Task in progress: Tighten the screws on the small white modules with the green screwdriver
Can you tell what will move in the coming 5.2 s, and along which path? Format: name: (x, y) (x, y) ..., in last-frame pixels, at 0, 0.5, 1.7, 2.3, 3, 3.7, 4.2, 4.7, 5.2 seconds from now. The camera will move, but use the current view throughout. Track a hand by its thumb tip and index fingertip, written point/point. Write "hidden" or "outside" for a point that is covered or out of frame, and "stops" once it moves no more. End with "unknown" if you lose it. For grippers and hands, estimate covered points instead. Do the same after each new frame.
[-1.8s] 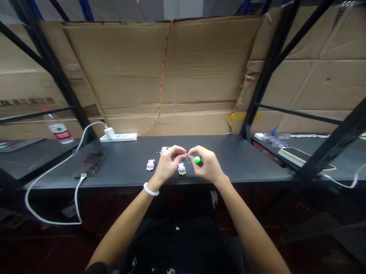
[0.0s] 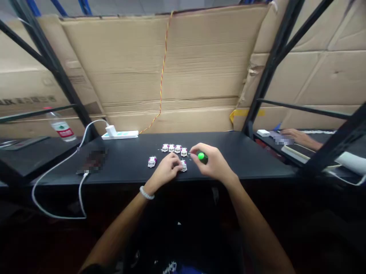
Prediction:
green and black screwdriver: (202, 158) (203, 157) (201, 146) (196, 146) (192, 145) (183, 146) stops
right hand: (192, 156)/(191, 156) (192, 155)/(191, 156) (205, 139)/(206, 132) (197, 138)/(198, 132) (191, 139)/(193, 132) (182, 142)/(179, 127) (180, 138)/(176, 125) (179, 137)/(177, 125) (178, 139)/(175, 127)

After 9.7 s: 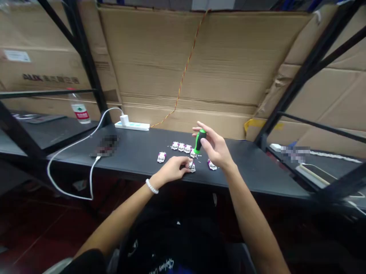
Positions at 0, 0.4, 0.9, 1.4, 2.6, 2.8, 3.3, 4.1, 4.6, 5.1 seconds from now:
green and black screwdriver: (198, 145) (200, 145) (200, 146) (201, 147) (199, 144) (201, 145) (230, 144) (264, 155) (263, 156) (258, 157)
left hand: (190, 170)/(187, 171) (190, 170)/(187, 171) (190, 170)/(187, 171) (190, 170)/(188, 170) (189, 170)/(187, 171) (190, 170)/(187, 171) (189, 170)/(189, 170) (194, 160)/(199, 165) (196, 155)/(199, 159) (193, 164)/(193, 167)
right hand: (198, 140)/(194, 125) (202, 138)/(196, 127) (197, 141)/(195, 130) (204, 138)/(197, 129) (200, 138)/(198, 128) (198, 141)/(200, 130) (232, 132)/(237, 130) (273, 137)/(278, 134) (271, 139)/(277, 135) (263, 139)/(269, 136)

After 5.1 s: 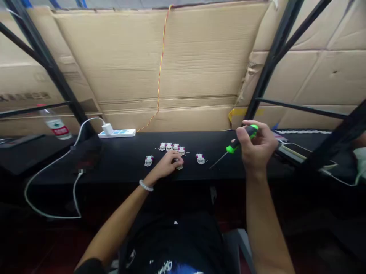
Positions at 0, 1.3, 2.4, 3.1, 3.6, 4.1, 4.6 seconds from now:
green and black screwdriver: (235, 145) (235, 145) (194, 147) (189, 143) (180, 144) stops
left hand: (182, 163)/(182, 166) (181, 166)/(180, 169) (182, 168)/(182, 171) stops
right hand: (236, 128)/(242, 124) (235, 128)/(241, 125) (193, 141)/(197, 127) (185, 140)/(186, 122) (177, 141)/(173, 126) (174, 142)/(172, 131) (179, 140)/(174, 126)

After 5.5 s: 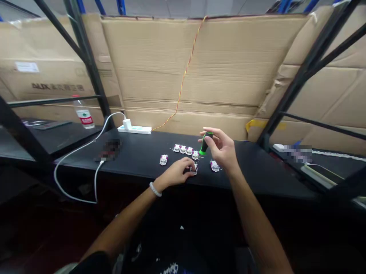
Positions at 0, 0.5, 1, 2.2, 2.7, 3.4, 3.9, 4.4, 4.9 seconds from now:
green and black screwdriver: (204, 146) (204, 148) (202, 146) (203, 147) (206, 149) (206, 148) (206, 148) (204, 148) (225, 153)
small white and pink module: (194, 169) (193, 169) (194, 169) (194, 169) (194, 168) (194, 168) (194, 169) (194, 169) (178, 162)
left hand: (194, 174)/(195, 173) (194, 174)/(194, 173) (194, 173)/(195, 173) (194, 174)/(194, 173) (194, 174)/(194, 173) (194, 174)/(194, 173) (194, 174)/(195, 173) (194, 174)/(194, 174) (177, 166)/(181, 160)
right hand: (204, 139)/(201, 130) (196, 143)/(196, 131) (201, 141)/(196, 126) (203, 143)/(199, 127) (198, 146)/(200, 134) (202, 141)/(201, 134) (198, 142)/(202, 138) (198, 146)/(198, 135) (224, 149)/(228, 137)

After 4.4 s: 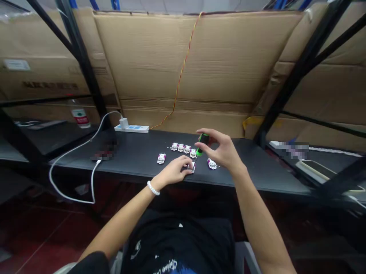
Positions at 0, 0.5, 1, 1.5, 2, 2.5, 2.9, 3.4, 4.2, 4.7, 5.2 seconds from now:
green and black screwdriver: (201, 146) (222, 150) (241, 150) (270, 153) (269, 153) (268, 153) (267, 153) (266, 155) (219, 159) (206, 161) (220, 156)
small white and pink module: (192, 167) (175, 160) (172, 159) (168, 157) stops
small white and pink module: (212, 164) (212, 164) (212, 164) (210, 164) (191, 165) hidden hidden hidden (194, 167) stops
left hand: (192, 172)/(192, 171) (175, 164)/(178, 158) (180, 164)/(185, 158) (208, 168)/(208, 167) (192, 168)/(193, 164) (209, 162)/(217, 166) (207, 163)/(214, 167) (207, 163)/(209, 167) (206, 155)/(209, 159) (192, 161)/(195, 164) (187, 163)/(187, 166)
right hand: (195, 144)/(195, 133) (221, 147)/(224, 135) (245, 146)/(252, 134) (281, 145)/(292, 135) (278, 146)/(287, 135) (278, 146)/(286, 135) (273, 146)/(282, 135) (258, 148)/(255, 139) (211, 158)/(208, 159) (197, 161)/(195, 164) (207, 154)/(205, 154)

